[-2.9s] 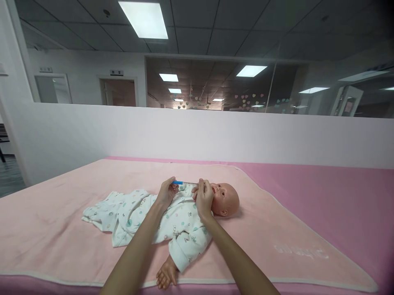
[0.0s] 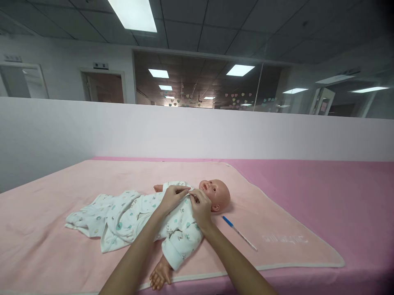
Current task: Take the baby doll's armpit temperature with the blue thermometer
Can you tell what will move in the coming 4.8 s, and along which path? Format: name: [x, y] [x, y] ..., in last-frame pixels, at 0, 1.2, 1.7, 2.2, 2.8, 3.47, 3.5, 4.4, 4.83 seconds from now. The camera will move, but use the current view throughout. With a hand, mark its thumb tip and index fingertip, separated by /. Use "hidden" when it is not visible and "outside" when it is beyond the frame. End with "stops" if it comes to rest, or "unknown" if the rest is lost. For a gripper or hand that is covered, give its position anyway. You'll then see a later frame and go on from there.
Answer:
left hand: [189, 190]/[192, 189] [191, 196]/[195, 188] [188, 193]/[194, 190] [187, 192]/[190, 191] [185, 195]/[190, 190] [175, 188]/[177, 187] [175, 189]/[177, 189] [171, 188]/[175, 193] [172, 192]/[175, 198]
right hand: [193, 194]/[188, 194] [193, 194]/[190, 191] [192, 193]/[189, 192] [195, 195]/[191, 196] [195, 194]/[189, 192] [185, 198]/[179, 194] [183, 200]/[177, 194] [176, 200]/[176, 200] [177, 196]/[176, 198]

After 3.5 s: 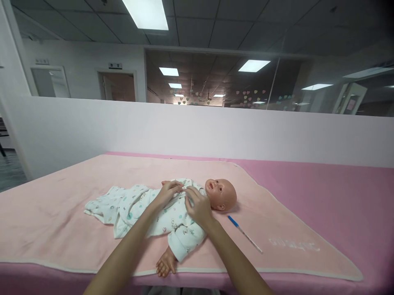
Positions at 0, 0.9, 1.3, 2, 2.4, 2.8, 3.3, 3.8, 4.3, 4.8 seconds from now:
left hand: [182, 187]/[184, 187] [178, 185]/[182, 190] [179, 189]/[182, 195] [181, 198]/[183, 197] [180, 197]/[181, 198] [180, 196]/[183, 195] [180, 196]/[184, 190] [181, 197]/[186, 189] [180, 192]/[181, 195] [176, 204]/[179, 196]

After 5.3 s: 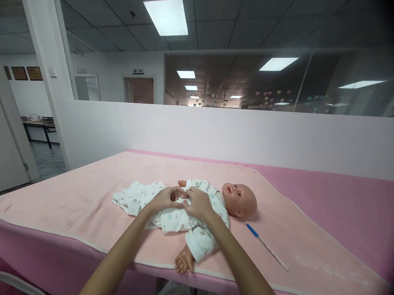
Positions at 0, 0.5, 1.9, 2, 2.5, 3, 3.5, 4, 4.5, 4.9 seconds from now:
blue-tipped thermometer: [267, 247] [267, 247] [267, 247] [267, 247] [264, 241] [216, 208] [260, 147] [199, 205] [296, 220] [334, 231]
left hand: [184, 206]/[187, 197] [183, 204]/[186, 197] [183, 199]/[184, 201] [184, 200]/[185, 202] [188, 194]/[189, 196] [198, 195]/[206, 200] [188, 176]/[198, 184] unknown
right hand: [187, 200]/[187, 199] [189, 199]/[189, 199] [239, 234]/[239, 227] [269, 255]/[269, 250] [271, 248]/[273, 249] [208, 199]/[210, 203] [259, 136]/[232, 150] [225, 168]/[220, 189] [215, 209]/[197, 221] [219, 189]/[222, 177]

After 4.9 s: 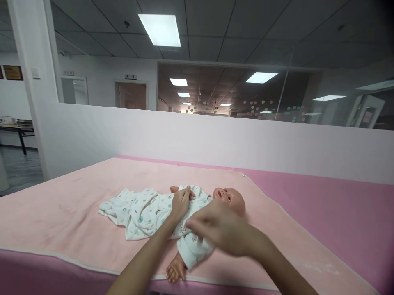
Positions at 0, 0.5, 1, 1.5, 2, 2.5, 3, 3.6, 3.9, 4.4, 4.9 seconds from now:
blue-tipped thermometer: [298, 226] [328, 234] [257, 263] [249, 249] stops
left hand: [189, 187]/[194, 198] [190, 188]/[195, 199] [206, 201]/[206, 202] [206, 202]/[208, 203] [200, 201]/[203, 203] [202, 194]/[202, 199] [188, 206]/[192, 203] stops
right hand: [208, 194]/[211, 183] [220, 177]/[215, 186] [247, 254]/[240, 247] [253, 242]/[238, 228] [203, 198]/[195, 190] [208, 197]/[200, 193] [196, 203]/[191, 204] stops

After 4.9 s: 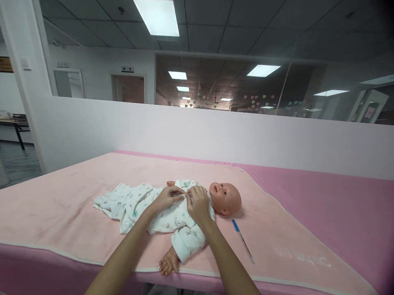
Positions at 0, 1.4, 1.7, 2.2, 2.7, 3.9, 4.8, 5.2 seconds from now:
left hand: [185, 197]/[187, 195] [186, 196]/[186, 197] [187, 198]/[187, 197] [186, 197]/[187, 197] [186, 197]/[187, 197] [170, 206]/[173, 199] [171, 209]/[172, 206] [173, 210]/[166, 209]

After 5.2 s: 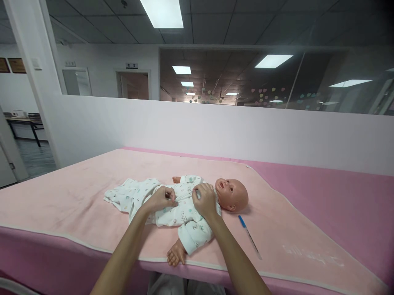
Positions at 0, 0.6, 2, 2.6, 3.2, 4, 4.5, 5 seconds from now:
blue-tipped thermometer: [249, 237] [249, 237] [249, 237] [212, 188] hidden hidden hidden hidden
left hand: [179, 205]/[173, 204] [178, 198]/[179, 200] [208, 202]/[211, 190] [192, 175]/[194, 181] [191, 172]/[192, 173] [192, 182]/[188, 180] [191, 187]/[187, 180] [193, 188]/[189, 178]
right hand: [196, 191]/[194, 193] [198, 190]/[195, 194] [251, 245]/[259, 240] [223, 195]/[218, 198] [205, 185]/[201, 186] [204, 186]/[199, 188] [221, 170]/[218, 170] [239, 176]/[237, 185]

